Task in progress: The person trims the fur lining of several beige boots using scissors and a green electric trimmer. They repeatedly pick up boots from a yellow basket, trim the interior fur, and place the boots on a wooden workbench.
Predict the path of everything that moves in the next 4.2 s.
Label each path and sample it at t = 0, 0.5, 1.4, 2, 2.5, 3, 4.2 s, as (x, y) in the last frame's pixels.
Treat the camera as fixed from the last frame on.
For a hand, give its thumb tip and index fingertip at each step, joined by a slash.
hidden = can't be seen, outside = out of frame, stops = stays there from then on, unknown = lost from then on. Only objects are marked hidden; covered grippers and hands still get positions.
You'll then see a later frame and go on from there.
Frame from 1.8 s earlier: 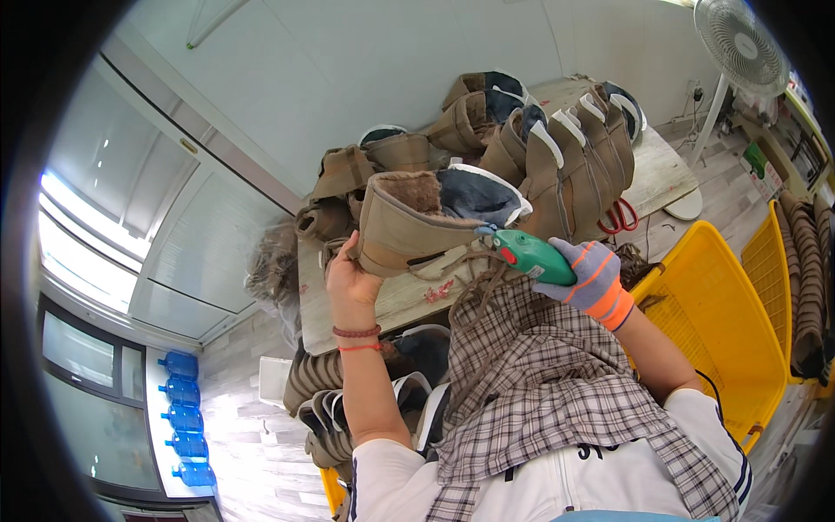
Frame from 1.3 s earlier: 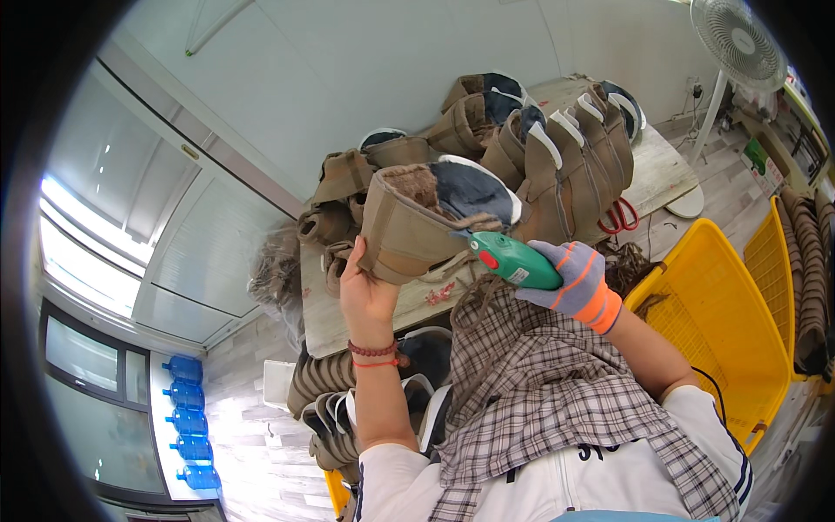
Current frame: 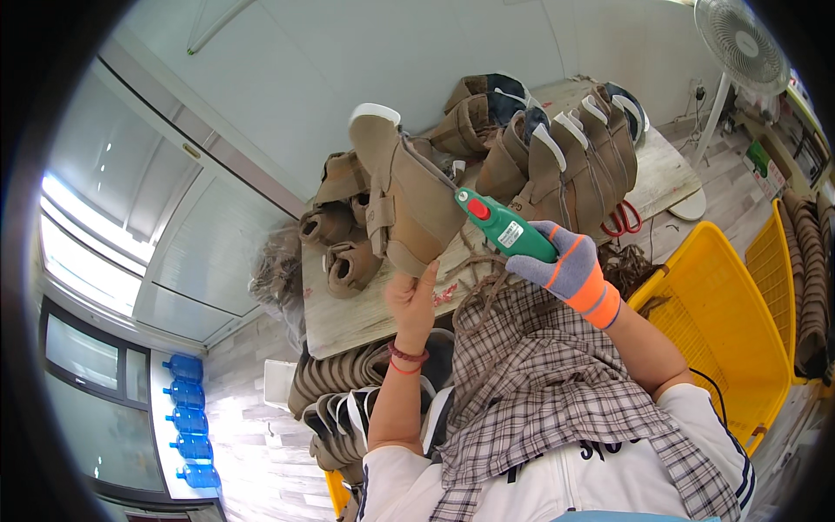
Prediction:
green electric trimmer: (506, 228) (518, 208) (520, 276) (510, 247) (559, 225) (611, 238) (564, 282)
beige fur-lined boot: (411, 196) (420, 193) (429, 237) (421, 223) (377, 198) (387, 210) (387, 210)
beige fur-lined boot: (545, 185) (545, 185) (545, 185) (545, 185) (545, 185) (550, 201) (467, 247)
left hand: (435, 270)/(428, 249) (452, 283)/(461, 274) (386, 268)/(390, 243) (431, 282)/(428, 264) (366, 247)/(355, 229) (547, 267)/(536, 260) (380, 251)/(396, 237)
right hand: (513, 268)/(523, 231) (521, 238)/(525, 226) (528, 311)/(534, 268) (517, 284)/(524, 251) (560, 257)/(569, 238) (608, 264)/(615, 255) (570, 311)/(587, 269)

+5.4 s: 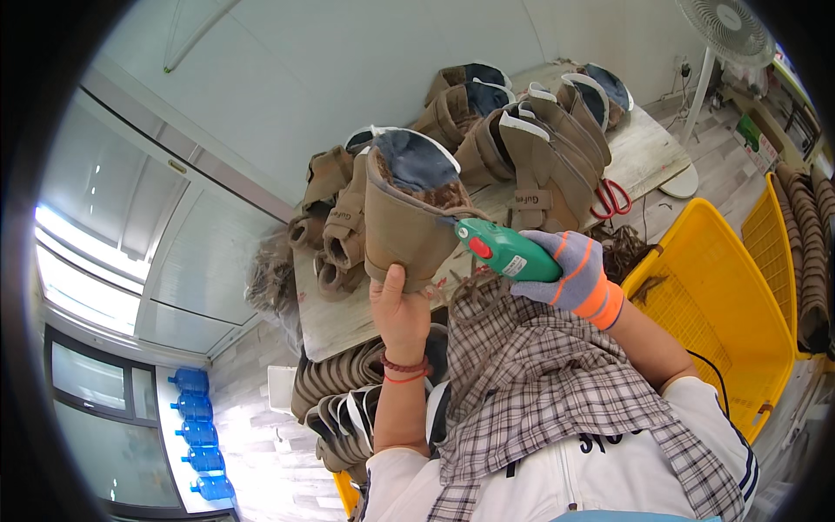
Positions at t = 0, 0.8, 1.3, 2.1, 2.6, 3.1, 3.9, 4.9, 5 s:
green electric trimmer: (508, 253) (525, 214) (556, 209) (629, 218) (584, 237) (557, 249) (543, 258) (518, 222) (518, 221)
beige fur-lined boot: (411, 211) (427, 184) (432, 179) (427, 136) stops
beige fur-lined boot: (541, 179) (541, 179) (541, 179) (544, 181) (463, 192) (428, 217) (456, 222) (422, 181) (422, 180)
left hand: (395, 273)/(390, 240) (477, 266)/(474, 254) (463, 261)/(452, 244) (574, 232)/(564, 226) (388, 213)/(401, 195) (354, 233)/(366, 217) (378, 236)/(393, 221) (445, 255)/(442, 241) (448, 255)/(445, 242)
right hand: (515, 290)/(522, 239) (530, 253)/(538, 222) (558, 244)/(568, 217) (627, 239)/(629, 234) (582, 268)/(596, 234) (565, 277)/(583, 232) (551, 288)/(567, 240) (522, 261)/(533, 218) (522, 259)/(534, 217)

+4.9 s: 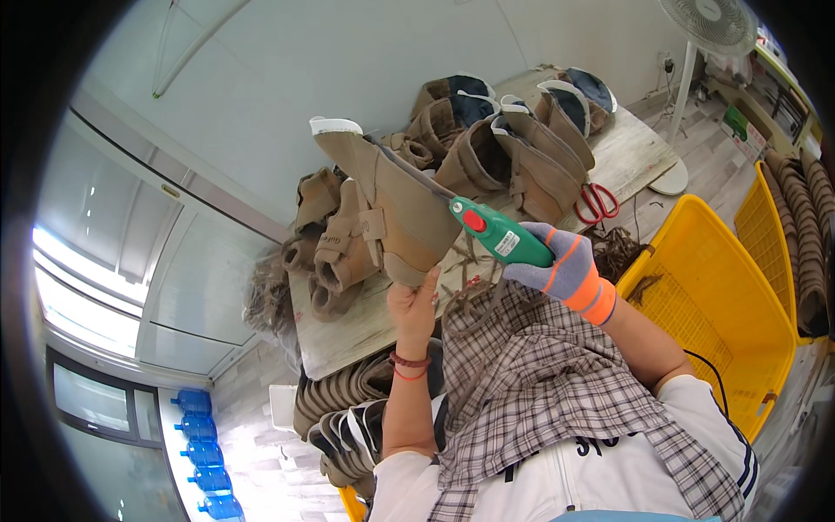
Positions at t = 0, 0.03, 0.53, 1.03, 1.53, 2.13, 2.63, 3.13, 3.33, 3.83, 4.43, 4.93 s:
green electric trimmer: (501, 236) (501, 235) (509, 219) (593, 187) (625, 205) (548, 244) (535, 261) (525, 262) (517, 258) (502, 246) (513, 229) (519, 232)
beige fur-lined boot: (398, 206) (399, 205) (424, 207) (344, 154) (361, 159) stops
beige fur-lined boot: (539, 177) (539, 177) (539, 177) (539, 177) (543, 167) (392, 219) (409, 233) (421, 233) (420, 225) (405, 211) (413, 203) (426, 200)
left hand: (433, 272)/(429, 258) (435, 272)/(432, 259) (458, 284)/(465, 270) (373, 208)/(356, 195) (551, 206)/(546, 202) (324, 224)/(340, 208) (340, 236)/(358, 221) (358, 239)/(374, 222) (358, 247)/(370, 224) (387, 264)/(386, 234) (433, 267)/(431, 259) (450, 271)/(447, 257)
right hand: (507, 274)/(516, 230) (507, 273)/(517, 229) (518, 255)/(521, 230) (591, 215)/(594, 204) (621, 225)/(624, 222) (553, 274)/(569, 229) (544, 292)/(559, 242) (532, 293)/(544, 245) (523, 292)/(531, 245) (508, 283)/(516, 236) (518, 267)/(529, 228) (524, 267)/(533, 230)

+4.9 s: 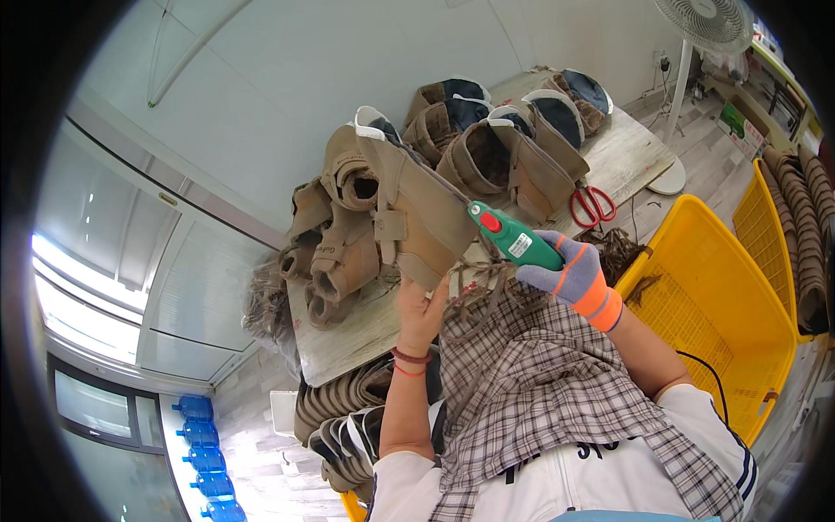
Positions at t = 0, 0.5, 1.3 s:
green electric trimmer: (514, 239) (515, 222) (623, 197)
beige fur-lined boot: (420, 209) (440, 220) (375, 117)
left hand: (446, 279)/(442, 265) (468, 297)/(471, 282) (458, 193)/(445, 188)
right hand: (519, 275)/(528, 237) (522, 259)/(527, 235) (619, 217)/(619, 222)

